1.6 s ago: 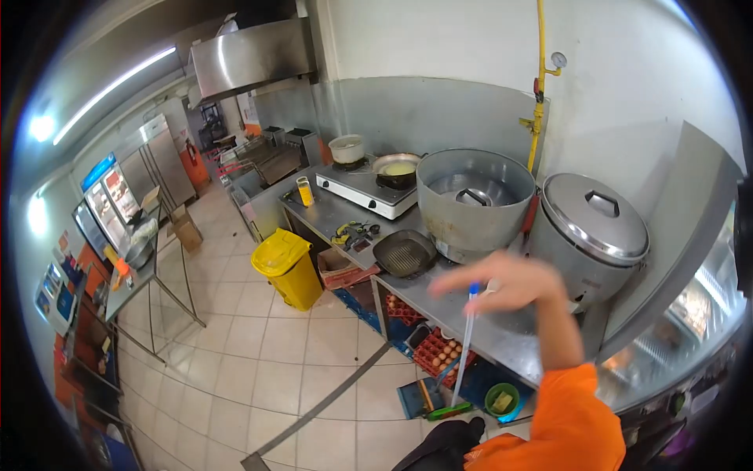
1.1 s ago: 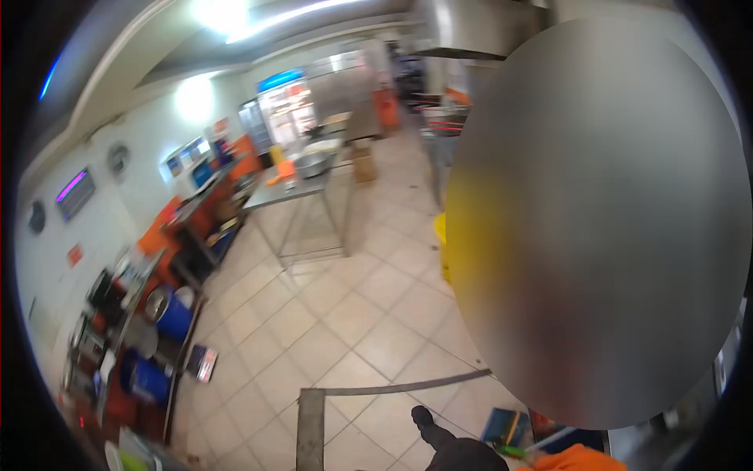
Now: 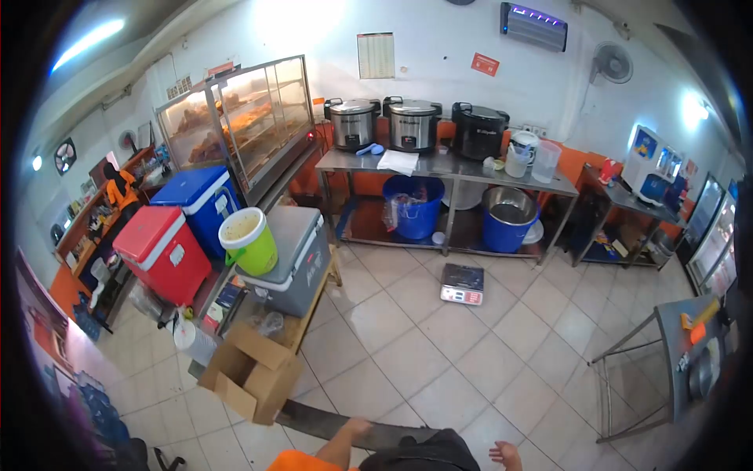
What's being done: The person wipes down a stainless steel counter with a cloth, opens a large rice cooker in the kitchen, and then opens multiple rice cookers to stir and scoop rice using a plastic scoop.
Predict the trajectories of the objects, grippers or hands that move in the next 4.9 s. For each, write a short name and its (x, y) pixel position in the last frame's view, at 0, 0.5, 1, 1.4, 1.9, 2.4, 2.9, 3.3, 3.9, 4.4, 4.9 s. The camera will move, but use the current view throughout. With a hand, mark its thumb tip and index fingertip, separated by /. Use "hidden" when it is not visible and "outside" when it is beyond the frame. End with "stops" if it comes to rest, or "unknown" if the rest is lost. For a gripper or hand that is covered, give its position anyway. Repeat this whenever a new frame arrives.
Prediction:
blue plastic rice scoop: (372, 150) (372, 150) (372, 150) (372, 150) (372, 150) (372, 150) (372, 150) (372, 150) (361, 152) (357, 163) (358, 157)
steel rice cooker lid with black handle: (413, 107) (413, 107) (413, 107) (413, 107) (413, 107) (413, 107) (413, 107) (413, 107) (406, 105) (451, 88) (474, 99)
left hand: (371, 428)/(366, 429) (355, 316)/(354, 323) (353, 263)/(351, 270) (390, 165)/(392, 173) (390, 167)/(389, 173) (390, 170)/(391, 173) (385, 167)/(386, 171) (369, 156)/(363, 159) (357, 149)/(355, 148) (355, 164)/(350, 157) (357, 156)/(353, 154)
right hand: (497, 442)/(494, 443) (477, 338)/(476, 343) (422, 195)/(422, 194) (398, 161)/(399, 156) (396, 159)/(397, 156) (395, 160)/(396, 159) (406, 158)/(408, 156) (403, 115)/(403, 116) (386, 92)/(394, 96) (436, 65)/(440, 69) (462, 127)/(465, 132)

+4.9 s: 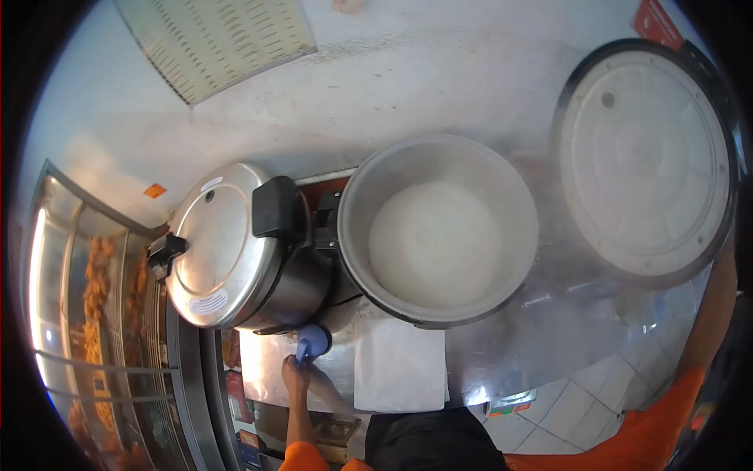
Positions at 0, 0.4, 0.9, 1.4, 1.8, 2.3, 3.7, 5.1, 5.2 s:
blue plastic rice scoop: (309, 345) (317, 361) (407, 328) (489, 222) (481, 238) (461, 272) (460, 211) stops
left hand: (308, 362)/(297, 356) (323, 384)/(322, 368) (371, 386)/(379, 352) (390, 316)/(348, 282) (384, 307)/(355, 278) (382, 302)/(354, 281) (370, 300)/(348, 273) (369, 294)/(354, 278) (369, 294)/(354, 276)
right hand: (611, 321)/(607, 314) (616, 385)/(606, 360) (384, 396)/(387, 372) (495, 223)/(496, 215) (489, 229)/(494, 229) (466, 260)/(464, 262) (464, 205)/(464, 201) (456, 202)/(455, 196) (455, 207)/(455, 204)

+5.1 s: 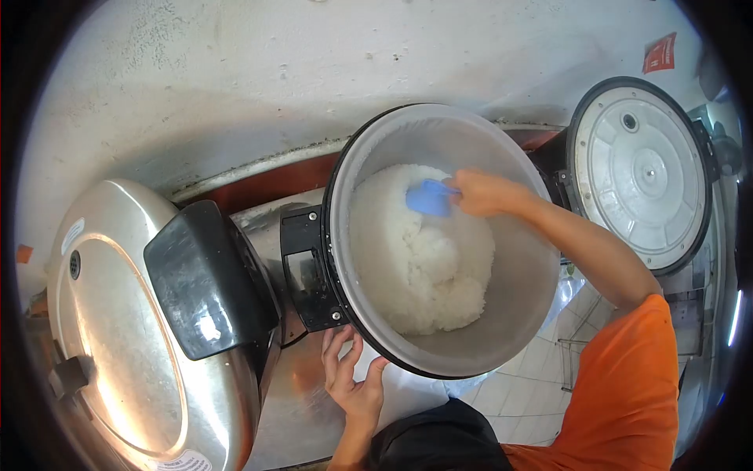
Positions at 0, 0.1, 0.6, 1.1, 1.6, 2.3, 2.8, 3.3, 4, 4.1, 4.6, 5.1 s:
blue plastic rice scoop: (434, 197) (433, 199) (460, 245) (424, 173) (427, 215) (471, 289) (490, 318) (620, 228) (615, 294) (621, 304) (630, 302) (642, 302)
left hand: (389, 354)/(361, 340) (391, 355)/(362, 339) (389, 369)/(344, 343) (403, 372)/(355, 340) (399, 364)/(346, 342) (416, 360)/(367, 351) (421, 364)/(366, 358) (330, 439)/(323, 434) (497, 438)/(492, 432) (496, 424)/(491, 416) (554, 392)/(545, 391) (511, 409)/(501, 406)
right hand: (454, 197)/(444, 185) (454, 203)/(444, 195) (489, 249)/(475, 221) (453, 183)/(440, 155) (458, 227)/(442, 200) (498, 284)/(504, 291) (521, 305)/(497, 299) (627, 251)/(617, 257) (602, 328)/(592, 322) (612, 335)/(602, 329) (630, 334)/(618, 320) (639, 335)/(632, 318)

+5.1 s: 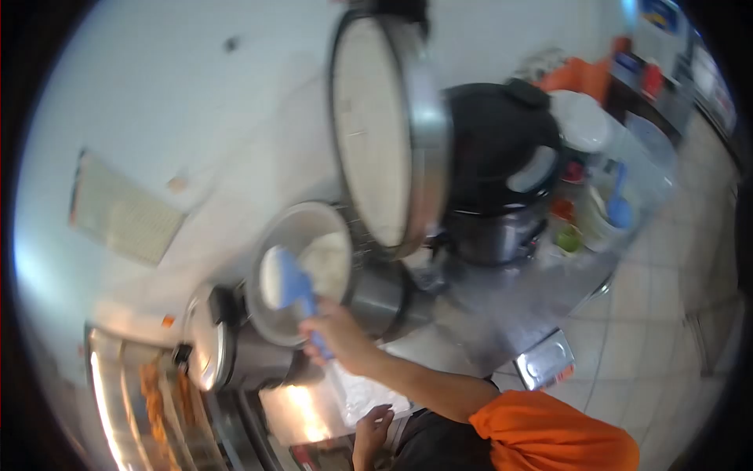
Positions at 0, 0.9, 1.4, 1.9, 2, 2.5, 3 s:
blue plastic rice scoop: (296, 291) (280, 301) (289, 299) (297, 297) (281, 322) (285, 296) (242, 287)
steel rice cooker lid with black handle: (208, 337) (208, 337) (202, 339) (195, 340) (185, 334) (182, 311) (213, 343)
left hand: (391, 412)/(391, 408) (193, 380)/(186, 376) unknown

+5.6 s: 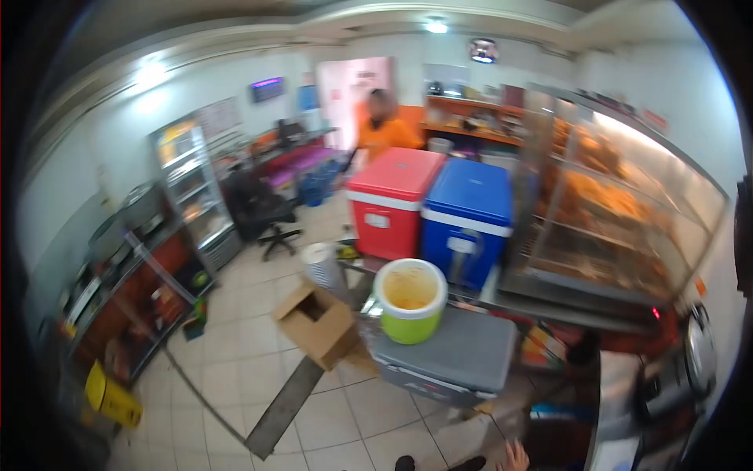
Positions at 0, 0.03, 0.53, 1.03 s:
left hand: outside outside (402, 441)/(399, 437) (490, 470)/(482, 468)
right hand: (507, 455)/(522, 440) (511, 445)/(532, 431) (627, 464)/(645, 461) unknown

